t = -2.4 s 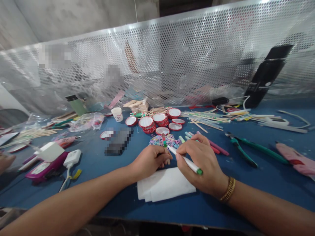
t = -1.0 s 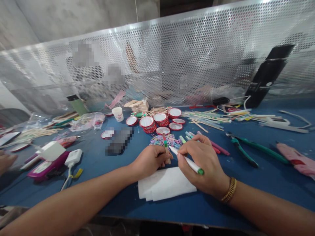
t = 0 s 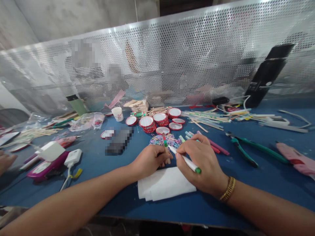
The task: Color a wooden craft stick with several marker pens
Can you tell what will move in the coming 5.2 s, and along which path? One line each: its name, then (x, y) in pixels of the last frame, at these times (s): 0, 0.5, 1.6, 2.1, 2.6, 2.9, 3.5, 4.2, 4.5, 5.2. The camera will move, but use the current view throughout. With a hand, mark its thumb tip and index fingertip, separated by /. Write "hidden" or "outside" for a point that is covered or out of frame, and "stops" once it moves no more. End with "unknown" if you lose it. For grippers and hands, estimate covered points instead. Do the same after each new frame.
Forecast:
right hand: (180, 154)/(180, 158) (180, 154)/(180, 157) (179, 154)/(178, 158) (179, 153)/(179, 157) (178, 155)/(178, 159) (179, 155)/(178, 159) (179, 156)/(178, 160) (180, 154)/(181, 158) (179, 157)/(179, 160) (180, 151)/(179, 149)

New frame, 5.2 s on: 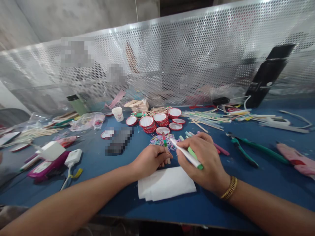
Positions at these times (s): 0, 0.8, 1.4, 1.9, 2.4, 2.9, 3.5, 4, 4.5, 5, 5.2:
white marker pen with green end: (188, 154) (183, 158) stops
right hand: (180, 151)/(179, 149) (177, 154)/(177, 156) stops

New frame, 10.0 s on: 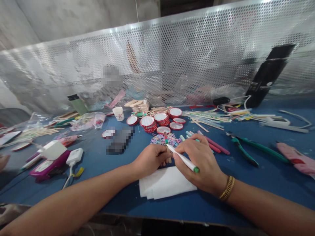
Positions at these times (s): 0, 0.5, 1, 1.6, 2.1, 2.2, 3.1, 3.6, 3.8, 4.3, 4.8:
white marker pen with green end: (183, 159) (185, 157) (184, 159) (183, 158) (185, 158) (186, 159) (186, 153) (188, 153) (189, 154) (192, 158) (192, 155)
right hand: (177, 154)/(178, 156) (179, 152)/(180, 155) (177, 155)/(179, 156) (177, 154)/(178, 156) (179, 154)/(180, 156) (179, 154)/(180, 156) (179, 150)/(173, 148) (180, 149)/(177, 148) (180, 150)/(177, 149) (181, 151)/(173, 147) (182, 150)/(174, 142)

